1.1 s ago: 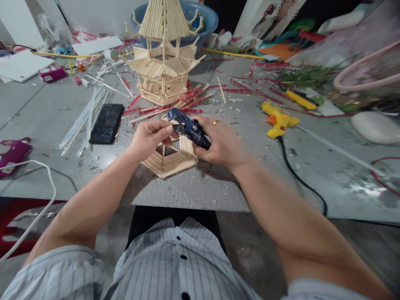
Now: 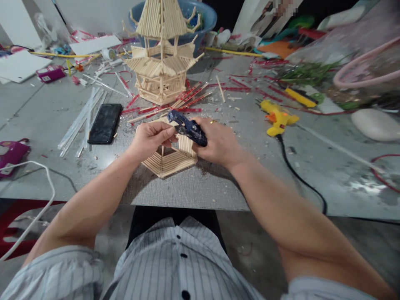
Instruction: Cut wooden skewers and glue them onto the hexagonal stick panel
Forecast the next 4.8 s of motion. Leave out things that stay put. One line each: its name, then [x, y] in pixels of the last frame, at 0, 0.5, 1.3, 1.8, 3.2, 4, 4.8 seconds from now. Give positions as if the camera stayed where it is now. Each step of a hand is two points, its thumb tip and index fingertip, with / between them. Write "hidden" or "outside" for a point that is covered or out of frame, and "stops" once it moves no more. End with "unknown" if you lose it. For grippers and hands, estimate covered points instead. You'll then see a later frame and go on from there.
right hand: [194, 143]/[187, 125] [195, 142]/[187, 124] [194, 144]/[187, 124] [195, 144]/[187, 125] [195, 143]/[192, 132] stops

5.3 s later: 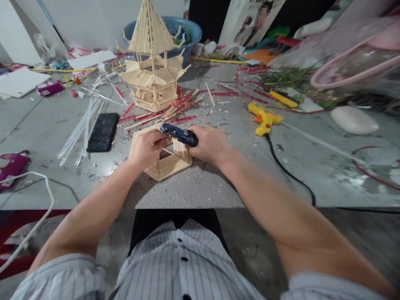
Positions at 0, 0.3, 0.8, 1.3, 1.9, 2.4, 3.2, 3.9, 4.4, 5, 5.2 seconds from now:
dark blue cutting pliers: [187, 137] [187, 137] [195, 127] [195, 129] [194, 130] [194, 130] [195, 130] [192, 133] [191, 138] stops
short wooden skewer piece: hidden hidden [170, 135] [169, 144] [169, 144] [169, 144] [169, 143] [172, 140] [169, 140] hidden hidden
left hand: [169, 139]/[171, 141] [170, 139]/[172, 141] [169, 138]/[171, 140] [167, 152]/[169, 152] [169, 154]/[167, 156] [169, 154]/[166, 156] [169, 153]/[166, 156] [170, 140]/[169, 144] [170, 139]/[166, 143] stops
right hand: [187, 144]/[187, 136] [187, 143]/[188, 136] [191, 136]/[190, 119] [192, 137]/[189, 122] [191, 139]/[188, 122] [190, 139]/[188, 123] [192, 139]/[186, 123] [191, 142]/[182, 125] [189, 146]/[181, 132] stops

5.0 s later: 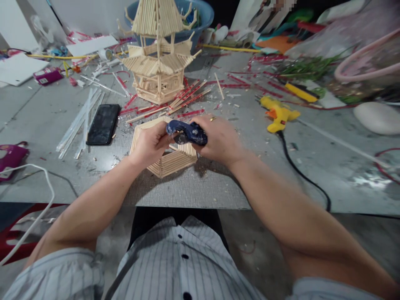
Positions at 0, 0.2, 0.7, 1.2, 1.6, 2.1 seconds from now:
right hand: [192, 141]/[187, 127] [192, 141]/[187, 128] [194, 142]/[189, 129] [194, 144]/[189, 132] [194, 143]/[190, 132] [193, 142]/[192, 135]

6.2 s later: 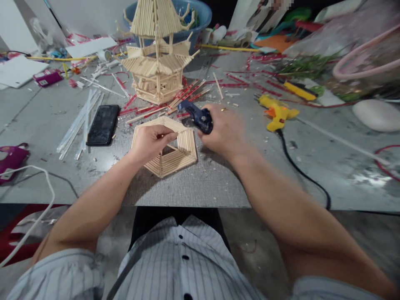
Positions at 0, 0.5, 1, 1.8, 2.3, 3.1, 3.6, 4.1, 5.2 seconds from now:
yellow hot glue gun: [278, 111] [278, 111] [278, 111] [278, 111] [278, 111] [278, 111] [282, 102] [266, 85] [209, 124]
short wooden skewer piece: [176, 133] [172, 138] [172, 138] [172, 138] [172, 138] [170, 137] [169, 134] [161, 128] [159, 125]
left hand: [175, 134]/[174, 139] [168, 150]/[171, 153] [170, 151]/[171, 153] [171, 150]/[167, 153] [171, 150]/[168, 153] [171, 149]/[167, 152] [170, 136]/[167, 140] [162, 126]/[160, 127] [159, 121]/[155, 124]
right hand: [197, 129]/[198, 112] [192, 132]/[202, 113] [192, 133]/[201, 114] [192, 133]/[201, 115] [192, 134]/[200, 115] [194, 126]/[206, 114] [245, 96]/[246, 99] [253, 102]/[264, 102] [188, 140]/[192, 133]

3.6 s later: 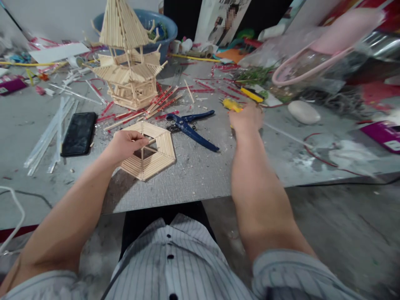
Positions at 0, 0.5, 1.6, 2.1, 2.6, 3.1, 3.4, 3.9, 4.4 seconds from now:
yellow hot glue gun: [238, 107] [226, 94] [183, 128] stops
short wooden skewer piece: [149, 139] [140, 134] stops
left hand: [150, 142]/[147, 145] [141, 133]/[139, 134] [137, 128]/[134, 132] stops
right hand: [209, 103]/[211, 105] [217, 107]/[225, 107] [165, 144]/[169, 137] [165, 146]/[177, 143] stops

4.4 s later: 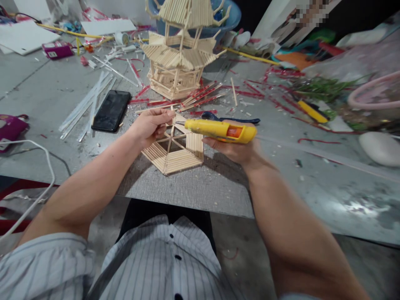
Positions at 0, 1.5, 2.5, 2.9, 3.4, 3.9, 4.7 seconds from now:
yellow hot glue gun: [222, 130] [231, 121] stops
short wooden skewer piece: [173, 119] [175, 129] stops
left hand: [175, 114]/[170, 118] [180, 124]/[177, 127] stops
right hand: [199, 140]/[213, 141] [206, 133]/[215, 132] [206, 134]/[215, 131] [206, 134]/[215, 129] [206, 134]/[216, 130] stops

